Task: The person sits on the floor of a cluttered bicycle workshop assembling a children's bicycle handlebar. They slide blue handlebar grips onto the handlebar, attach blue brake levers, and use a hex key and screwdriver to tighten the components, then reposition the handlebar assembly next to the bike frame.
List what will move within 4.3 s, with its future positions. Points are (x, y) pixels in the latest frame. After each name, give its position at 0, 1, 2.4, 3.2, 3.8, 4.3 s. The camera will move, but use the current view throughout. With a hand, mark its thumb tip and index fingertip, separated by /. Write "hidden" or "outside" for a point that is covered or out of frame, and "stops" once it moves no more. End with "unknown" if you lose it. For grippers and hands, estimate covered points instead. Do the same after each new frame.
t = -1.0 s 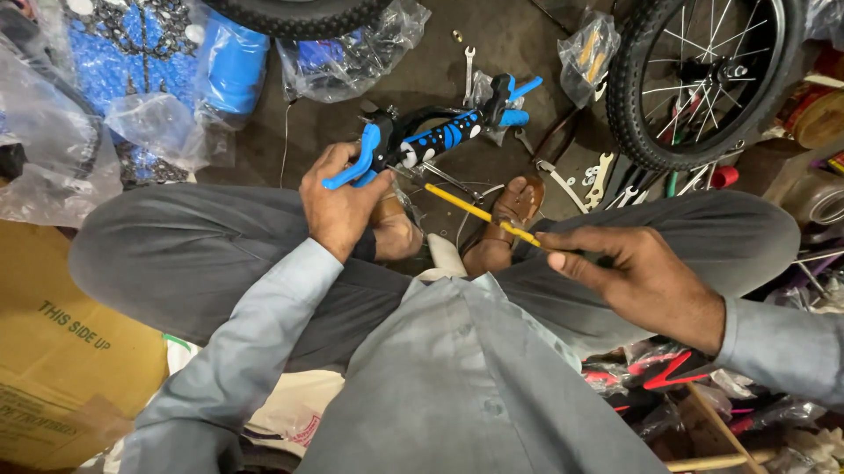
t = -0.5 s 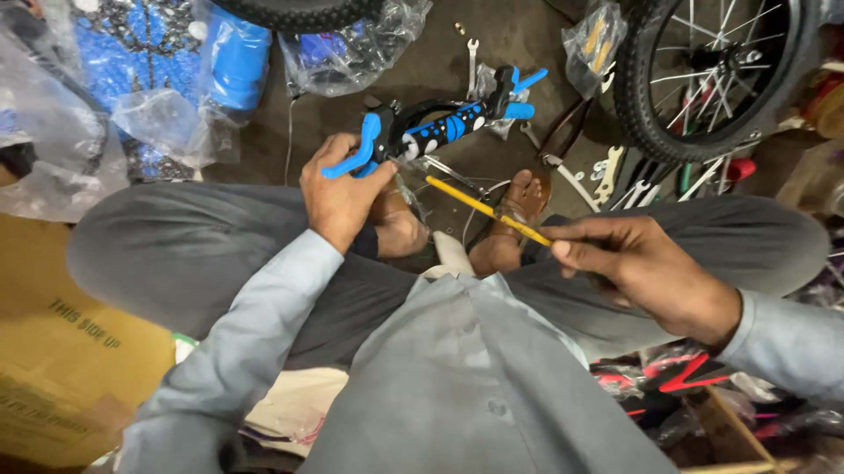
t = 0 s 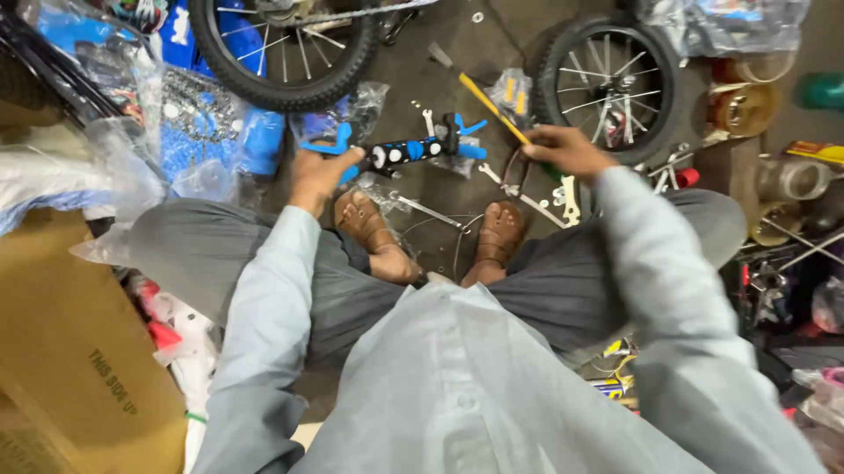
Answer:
black bicycle handlebar with blue grips and brake levers: (407, 151) (437, 68) (478, 90) (455, 54) (468, 76) outside
yellow screwdriver with green handle: (508, 124) (529, 116) stops
left hand: (360, 154)/(345, 154) (290, 114)/(287, 96) (270, 103)/(275, 65) (285, 91)/(294, 81) (274, 93)/(293, 70) (332, 91)/(342, 90)
right hand: (527, 152)/(521, 141) (565, 86)/(579, 54) (664, 77)/(682, 36) (619, 65)/(623, 55) (579, 130)/(585, 102) outside

